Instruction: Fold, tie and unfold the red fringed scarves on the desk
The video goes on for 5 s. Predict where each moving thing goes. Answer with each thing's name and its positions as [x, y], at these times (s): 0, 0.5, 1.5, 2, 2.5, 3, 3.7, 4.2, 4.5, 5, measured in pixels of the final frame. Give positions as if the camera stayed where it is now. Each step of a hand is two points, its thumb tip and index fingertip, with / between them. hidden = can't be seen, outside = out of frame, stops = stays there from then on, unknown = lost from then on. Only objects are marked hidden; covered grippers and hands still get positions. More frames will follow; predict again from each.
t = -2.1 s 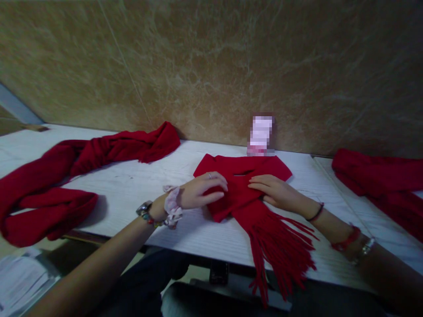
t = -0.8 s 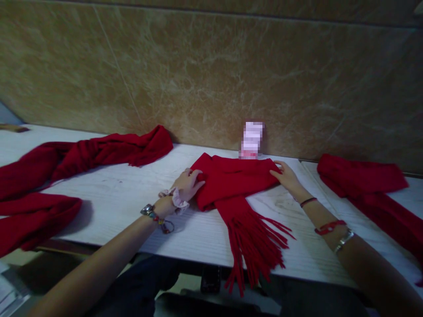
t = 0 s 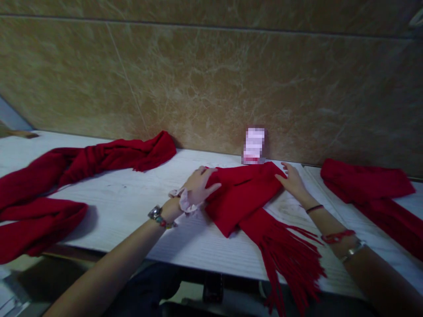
left hand: [217, 185]/[215, 172] [207, 212]/[220, 185] [193, 184]/[205, 168] unknown
right hand: [275, 174]/[278, 163] [246, 220]/[250, 216] [244, 219]/[243, 219] [278, 175]/[278, 166] [273, 173]/[277, 160] [252, 202]/[242, 188] [263, 186]/[257, 174] stops

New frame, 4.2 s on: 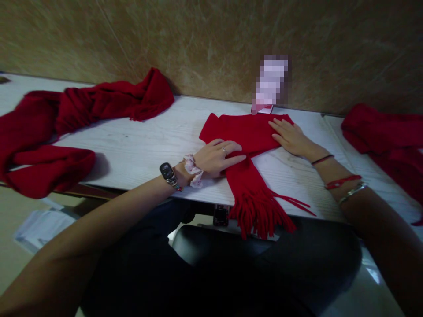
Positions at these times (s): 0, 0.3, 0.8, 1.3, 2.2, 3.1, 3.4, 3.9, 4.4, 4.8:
red fringed scarf: [250, 151] [250, 151] [251, 149] [250, 148] [252, 147] [253, 147] [254, 147] [251, 149] [251, 145] [253, 142]
left hand: [232, 166]/[244, 159] [237, 151]/[237, 152] [227, 166]/[250, 164] [231, 158]/[242, 142] [238, 157]/[245, 139] [228, 154]/[238, 143] [235, 153]/[235, 153] [229, 162]/[242, 150] [224, 159]/[235, 134] [225, 158]/[236, 133]
right hand: [272, 135]/[268, 123] [272, 136]/[268, 123] [273, 133]/[267, 123] [250, 157]/[256, 160] [257, 157]/[261, 156] [266, 142]/[266, 132] [261, 150]/[254, 138] [259, 153]/[248, 141] [251, 166]/[230, 172] [248, 165]/[240, 169]

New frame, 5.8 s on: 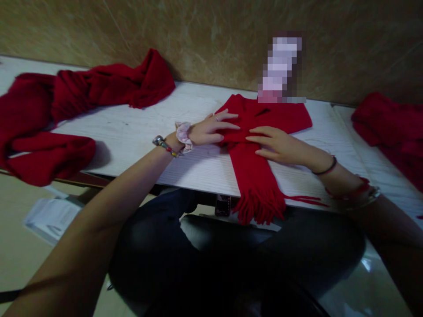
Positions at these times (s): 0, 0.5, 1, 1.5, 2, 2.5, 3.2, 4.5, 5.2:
red fringed scarf: [254, 139] [253, 141] [253, 141] [253, 141] [250, 139] [251, 140] [259, 139] [249, 149] [249, 148]
left hand: [227, 143]/[238, 132] [225, 151]/[242, 146] [226, 148]/[236, 146] [239, 137]/[249, 132] [220, 150]/[234, 149] [228, 147]/[241, 134] [243, 131]/[243, 124] [227, 115]/[221, 110] [233, 123]/[228, 106]
right hand: [257, 151]/[245, 139] [259, 147]/[249, 130] [259, 145]/[250, 132] [260, 146]/[248, 131] [259, 145]/[249, 131] [260, 145]/[249, 134] [276, 127]/[273, 111] [302, 127]/[301, 120] [306, 123]/[305, 113]

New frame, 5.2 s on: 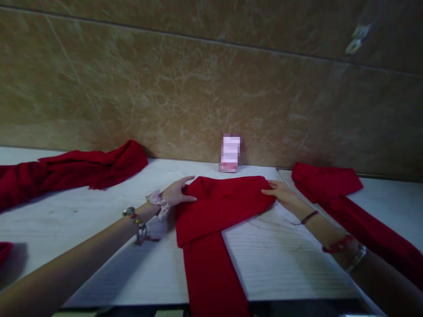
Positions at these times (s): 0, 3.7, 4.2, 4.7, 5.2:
red fringed scarf: [218, 220] [349, 202] [348, 202] [345, 201] [337, 192]
left hand: [199, 199]/[196, 180] [311, 188]/[304, 175] [310, 190]/[303, 175] [323, 203]/[330, 184] [301, 171]/[306, 165]
right hand: [261, 191]/[260, 180] [412, 218]/[395, 204] outside/[399, 215] [373, 240]/[372, 214] [348, 201]/[336, 188]

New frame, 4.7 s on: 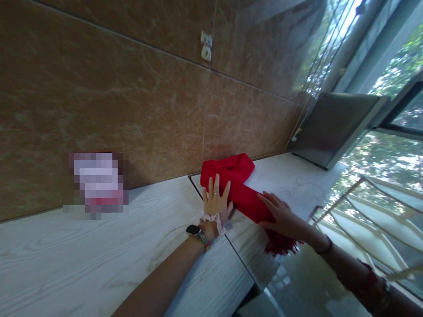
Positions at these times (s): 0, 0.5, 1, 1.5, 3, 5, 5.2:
red fringed scarf: [242, 194] [232, 189] [226, 185] [71, 296] stops
left hand: [229, 203]/[230, 183] [207, 178]/[212, 169] [209, 175]/[208, 171] unknown
right hand: [262, 219]/[258, 196] [241, 195]/[234, 185] unknown

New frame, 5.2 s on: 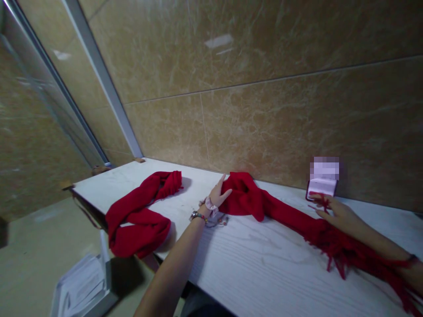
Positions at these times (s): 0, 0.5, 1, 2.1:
red fringed scarf: [266, 204] [281, 220] [300, 214] [295, 229]
left hand: [229, 189]/[226, 175] [254, 203]/[258, 197] [216, 178]/[214, 173] [237, 189]/[236, 186]
right hand: [316, 208]/[308, 200] [296, 224]/[284, 220] [376, 189]/[380, 198] [322, 219]/[319, 218]

